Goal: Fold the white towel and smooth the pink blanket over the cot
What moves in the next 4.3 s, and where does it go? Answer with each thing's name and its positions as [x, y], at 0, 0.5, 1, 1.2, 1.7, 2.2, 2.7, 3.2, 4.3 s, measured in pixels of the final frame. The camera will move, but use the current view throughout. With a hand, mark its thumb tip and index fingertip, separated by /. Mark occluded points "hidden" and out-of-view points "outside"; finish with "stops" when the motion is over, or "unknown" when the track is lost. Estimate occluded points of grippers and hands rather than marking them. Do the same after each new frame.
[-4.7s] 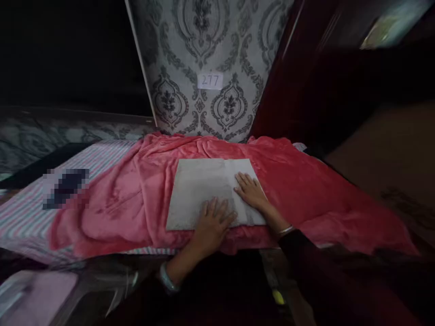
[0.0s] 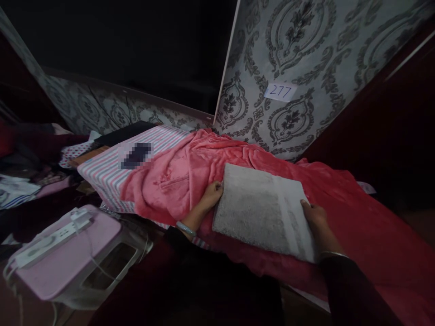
left hand: [229, 187]/[224, 189] [228, 199]/[221, 185] [227, 207]/[219, 187] [228, 195]/[218, 181] [230, 184]/[228, 173] [224, 179]/[224, 164] [257, 184]/[253, 173] [257, 184]/[251, 173] [245, 201]/[243, 186]
right hand: [302, 201]/[303, 207] [305, 207]/[308, 212] [306, 212]/[306, 215] [306, 214]/[308, 217] [301, 208]/[303, 209] unknown

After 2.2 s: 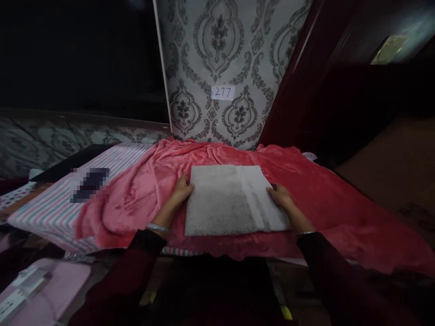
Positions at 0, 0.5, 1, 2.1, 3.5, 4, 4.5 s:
left hand: [194, 184]/[191, 170] [225, 180]/[220, 171] [225, 180]/[219, 172] [215, 199]/[213, 185] unknown

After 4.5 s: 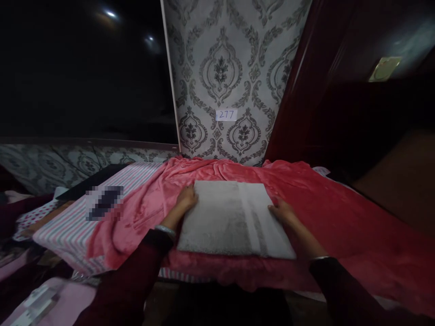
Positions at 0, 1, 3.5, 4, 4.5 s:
white towel: [232, 217] [231, 220] [237, 218] [240, 205] [239, 218]
left hand: [198, 194]/[196, 186] [219, 190]/[216, 185] [211, 200]/[209, 196] [208, 184]/[205, 175] [207, 195]/[204, 186]
right hand: [264, 201]/[267, 191] [243, 194]/[245, 186] [273, 204]/[275, 201] [283, 177]/[282, 174] [276, 202]/[277, 194]

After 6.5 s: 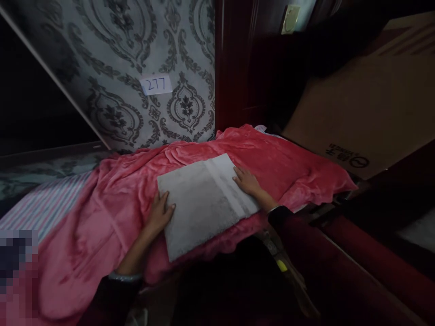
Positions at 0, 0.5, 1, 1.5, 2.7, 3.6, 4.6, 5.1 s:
white towel: [204, 201] [205, 201] [205, 199] [206, 203] [212, 185] [213, 196] stops
left hand: [173, 203]/[168, 191] [166, 197]/[162, 200] [167, 192]/[164, 191] [167, 194]/[164, 193] [172, 157]/[170, 155] [198, 182]/[195, 172] [198, 170]/[195, 163] [213, 171]/[210, 163]
right hand: [233, 177]/[233, 168] [242, 180]/[242, 179] [238, 177]/[237, 177] [238, 185]/[238, 185] [257, 190]/[254, 184] [245, 184]/[253, 167] [229, 174]/[233, 164] [222, 173]/[225, 165]

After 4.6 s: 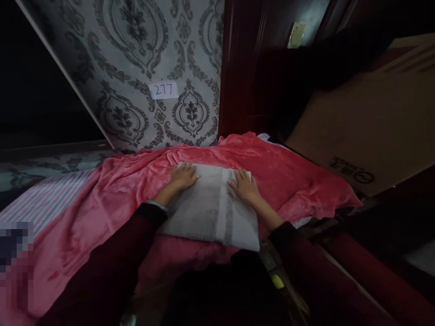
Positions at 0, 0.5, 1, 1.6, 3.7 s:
left hand: [198, 175]/[196, 167] [213, 177]/[211, 169] [182, 183]/[180, 175] [178, 197]/[171, 186] [166, 184]/[165, 173]
right hand: [228, 181]/[234, 171] [222, 179]/[226, 172] [222, 181]/[226, 173] [234, 226]/[235, 209] [187, 201]/[172, 185]

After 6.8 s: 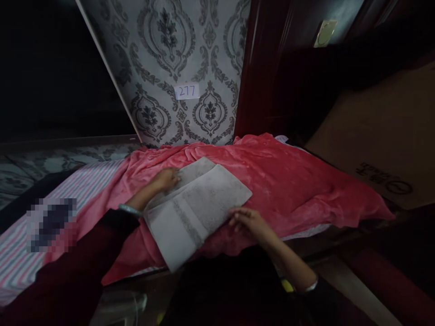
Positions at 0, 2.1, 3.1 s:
white towel: [196, 208] [209, 201] [207, 199]
left hand: [177, 180]/[179, 172] [177, 181]/[175, 177] [174, 183]/[174, 186]
right hand: [232, 216]/[227, 215] [246, 186]/[248, 186] [245, 183]/[245, 186]

